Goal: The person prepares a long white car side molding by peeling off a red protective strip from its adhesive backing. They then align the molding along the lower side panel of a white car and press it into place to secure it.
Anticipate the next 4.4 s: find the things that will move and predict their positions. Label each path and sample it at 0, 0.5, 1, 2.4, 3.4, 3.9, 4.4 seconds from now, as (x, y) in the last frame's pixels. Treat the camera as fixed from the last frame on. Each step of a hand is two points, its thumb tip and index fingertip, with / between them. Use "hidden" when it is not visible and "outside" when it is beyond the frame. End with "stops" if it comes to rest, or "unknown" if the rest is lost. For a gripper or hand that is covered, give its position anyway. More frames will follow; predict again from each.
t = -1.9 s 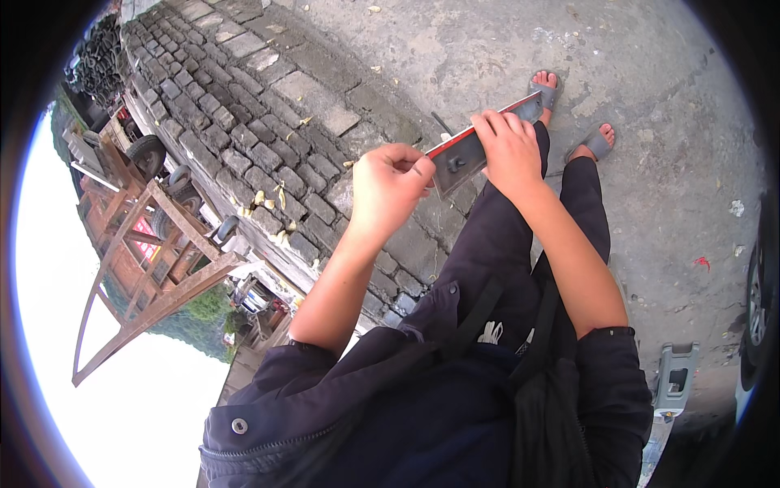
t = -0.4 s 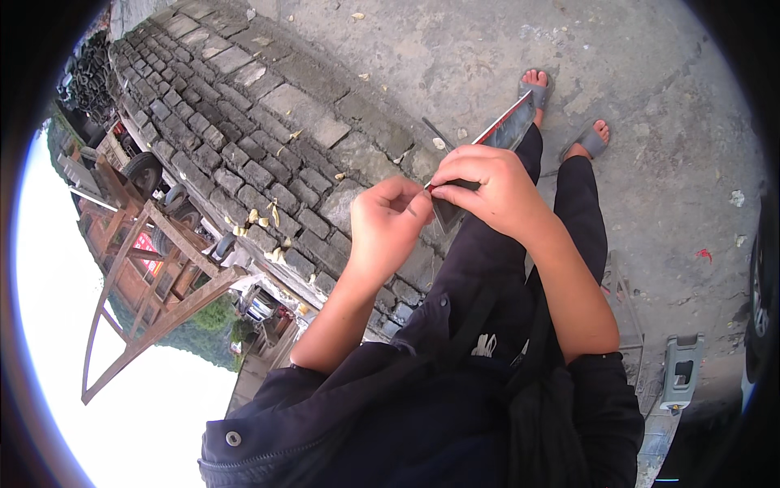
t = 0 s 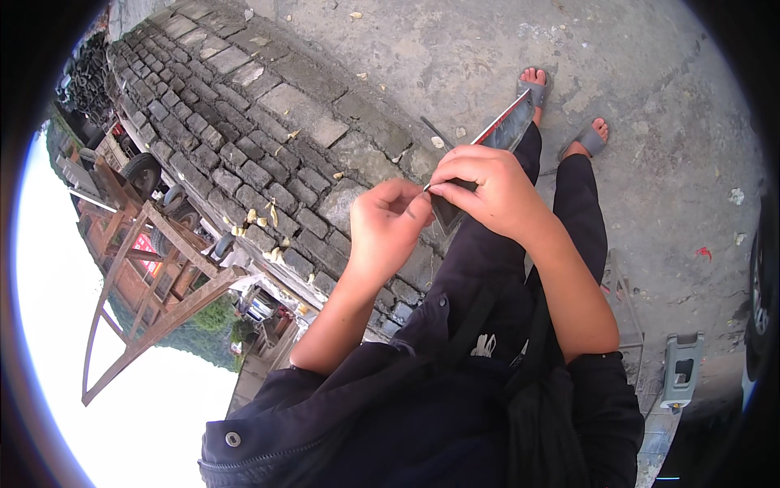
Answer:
long white car side molding: (502, 133) (506, 132) (507, 128) (507, 117) (501, 120) (501, 118) (498, 124)
red protective backing strip: (489, 132) (493, 127) (493, 124) (497, 115) hidden hidden hidden
left hand: (425, 195)/(427, 199) (426, 194)/(431, 189) (439, 191)/(430, 159) (483, 231)/(445, 147) (502, 236)/(475, 152) (506, 234)/(476, 148) (509, 238)/(483, 150)
right hand: (440, 191)/(443, 180) (447, 187)/(447, 176) (454, 175)/(452, 164) (462, 173)/(462, 159) (485, 176)/(484, 173) (491, 176)/(492, 172) (502, 161)/(504, 152)

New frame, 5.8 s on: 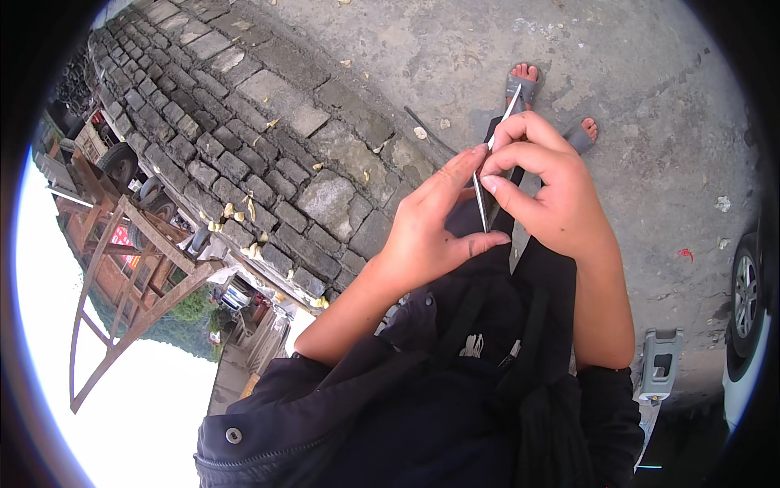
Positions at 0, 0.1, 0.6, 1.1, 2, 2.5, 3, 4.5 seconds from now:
long white car side molding: (505, 118) (506, 117) (508, 115) (511, 103) (508, 112) (502, 116) (489, 122) (483, 134)
red protective backing strip: (455, 165) (491, 144) hidden hidden (444, 164) (441, 164) (476, 120) (470, 131)
left hand: (504, 243)/(480, 146) (505, 243)/(481, 146) (505, 240)/(483, 144) (502, 241)/(475, 144) (437, 178)/(442, 156) (425, 186)/(431, 166) (407, 188)/(417, 174) (413, 195)/(418, 183)
right hand: (495, 181)/(498, 175) (496, 180)/(499, 174) (497, 177)/(502, 172) (493, 174)/(498, 167) (460, 167)/(461, 161) (451, 171)/(439, 154) (434, 180)/(427, 168) (434, 193)/(435, 185)

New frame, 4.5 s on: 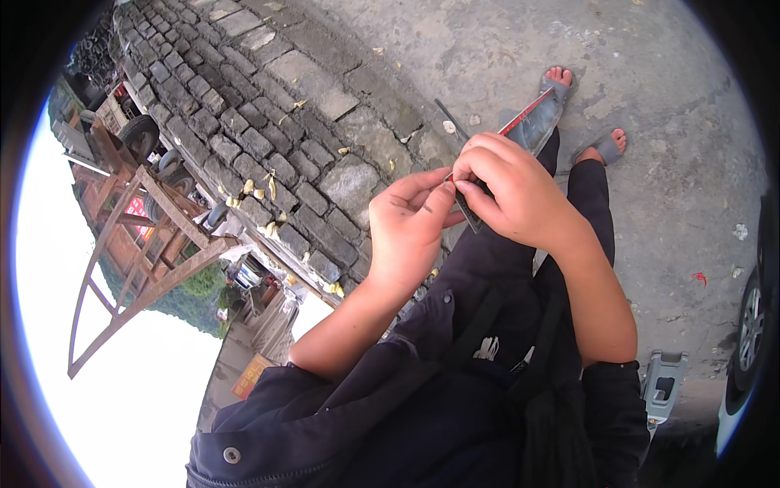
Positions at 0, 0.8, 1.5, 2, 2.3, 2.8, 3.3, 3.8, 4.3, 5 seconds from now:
long white car side molding: (523, 129) (514, 135) (521, 131) (524, 130) (526, 132) (520, 136) (520, 130) (521, 134) (524, 133) (512, 153)
left hand: (446, 185)/(451, 173) (433, 189)/(437, 179) (444, 192)/(446, 180) (447, 191)/(447, 177) (450, 192)/(452, 178) (447, 195)/(451, 183) (440, 198)/(442, 182) (449, 199)/(438, 168) (451, 198)/(442, 165) (447, 196)/(446, 173)
right hand: (468, 184)/(471, 175) (457, 190)/(454, 179) (466, 188)/(466, 180) (469, 188)/(470, 178) (472, 190)/(473, 183) (466, 197)/(469, 188) (471, 187)/(470, 176) (465, 196)/(470, 187) (466, 192)/(471, 182) (528, 118)/(527, 121)

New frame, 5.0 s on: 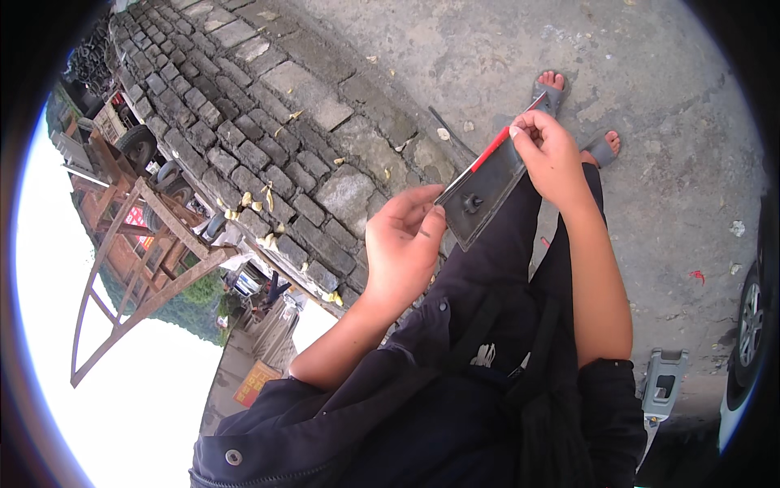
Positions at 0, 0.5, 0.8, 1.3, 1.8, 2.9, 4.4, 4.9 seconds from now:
long white car side molding: (501, 166) (504, 155) (499, 164) (495, 148) (503, 149) (386, 304) hidden hidden
red protective backing strip: (494, 149) (508, 136) (508, 136) (528, 124) (709, 232) hidden (698, 280) (698, 280)
left hand: (437, 211)/(437, 188) (437, 208)/(436, 185) (437, 213)/(436, 186) (409, 201)/(411, 177) (415, 202)/(421, 179) (404, 197)/(368, 131) unknown
right hand: (517, 129)/(517, 132) (615, 120)/(609, 115) (514, 148)/(507, 121) (554, 133)/(556, 133) (711, 269)/(716, 273) (453, 372)/(474, 372) unknown

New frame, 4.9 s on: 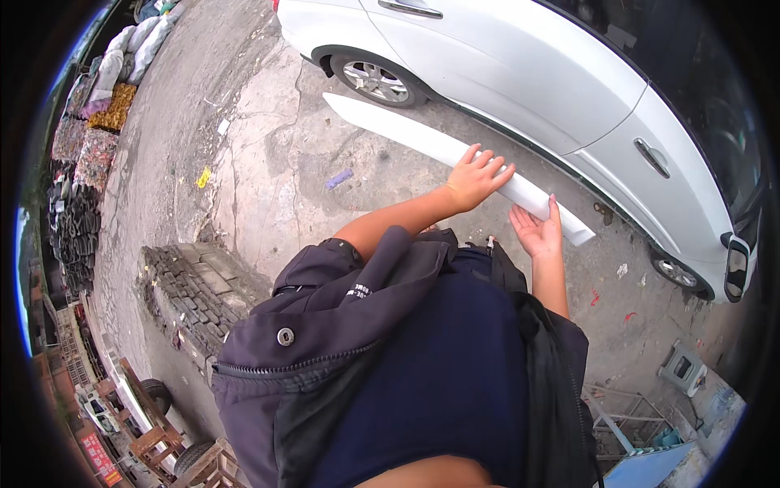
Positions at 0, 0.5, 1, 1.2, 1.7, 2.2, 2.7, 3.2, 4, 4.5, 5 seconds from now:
long white car side molding: (453, 151) (482, 171) (480, 170) (479, 156) (485, 139) (497, 125) (497, 122) (498, 122) (505, 116) (511, 108) (512, 112)
left hand: (493, 182)/(510, 167) (469, 177)/(452, 144) (390, 125)/(373, 124) (389, 115)/(376, 116) (397, 101)/(388, 101) (412, 88)/(407, 91) (415, 86)/(410, 90) (414, 85)/(411, 91) (418, 79)/(414, 81) (423, 71)/(418, 77) (421, 72)/(413, 75)
right hand: (553, 194)/(524, 204) (566, 207)/(550, 207) (558, 209)/(547, 207) (557, 189)/(544, 187) (566, 179)/(558, 177) (568, 159)/(561, 159) (569, 158)/(562, 157) (569, 157)/(562, 154) (570, 149)/(567, 154) (540, 134)/(543, 140) (545, 154)/(553, 157)

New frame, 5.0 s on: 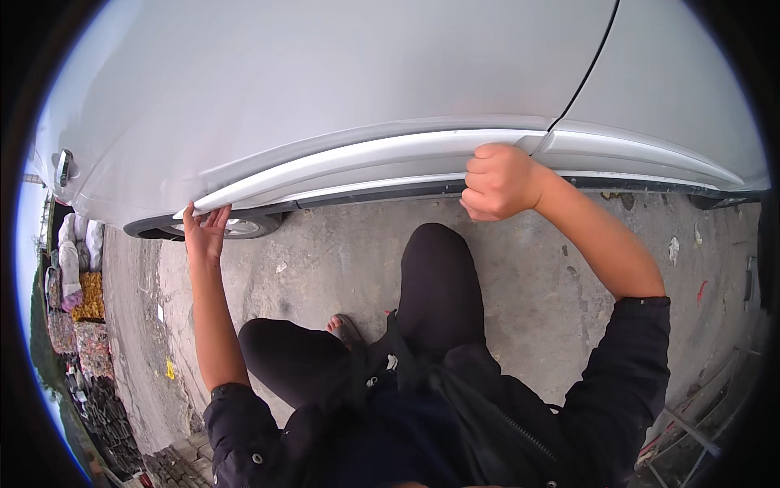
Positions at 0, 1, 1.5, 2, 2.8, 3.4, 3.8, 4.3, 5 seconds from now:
long white car side molding: (360, 155) (330, 160) (364, 154) (386, 156) (370, 154) (341, 154) (314, 160) (294, 162) (264, 160)
left hand: (193, 199)/(206, 202) (199, 192)/(215, 195) (199, 190)/(213, 200) (184, 198)/(202, 202) (187, 195)/(205, 199) (196, 192)/(212, 196) (202, 187)/(215, 190) (207, 181)/(220, 182) (214, 177)/(238, 178)
right hand: (476, 196)/(498, 194) (478, 214)/(498, 206) (478, 204)/(500, 203) (514, 223)/(521, 216) (482, 231)/(506, 219) (468, 195)/(493, 192) (421, 195)/(428, 190) (362, 197)/(368, 193) (310, 201)/(312, 198)

